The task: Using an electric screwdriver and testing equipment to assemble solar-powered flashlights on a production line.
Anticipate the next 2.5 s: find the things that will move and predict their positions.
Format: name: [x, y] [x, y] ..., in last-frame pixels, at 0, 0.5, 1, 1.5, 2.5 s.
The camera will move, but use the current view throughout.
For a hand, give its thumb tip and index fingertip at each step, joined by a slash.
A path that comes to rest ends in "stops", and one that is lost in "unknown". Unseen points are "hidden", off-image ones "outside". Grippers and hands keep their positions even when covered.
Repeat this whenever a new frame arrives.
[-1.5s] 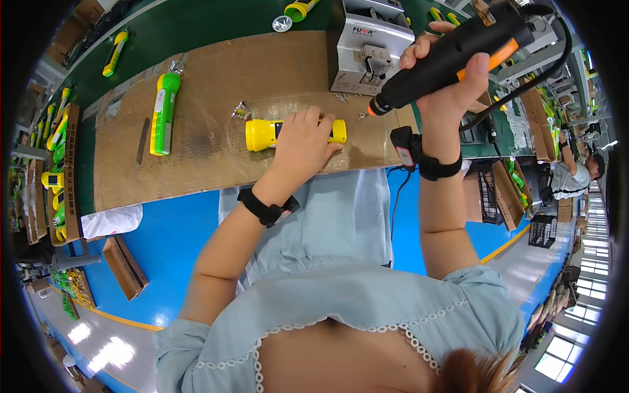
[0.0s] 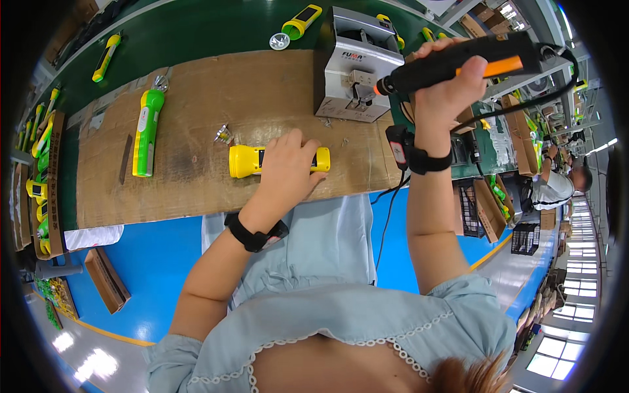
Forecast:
black and orange electric screwdriver: [456, 65] [424, 67] [397, 89] [385, 85] [417, 122]
yellow solar flashlight: [279, 160] [279, 159] [280, 159] [281, 156] [310, 163]
left hand: [322, 174]/[319, 147] [322, 173]/[320, 145] [323, 172]/[320, 146] [323, 169]/[320, 141] [303, 181]/[297, 152]
right hand: [484, 62]/[456, 44] [466, 62]/[409, 47] [421, 95]/[375, 78] [394, 97]/[360, 78] [479, 160]/[398, 93]

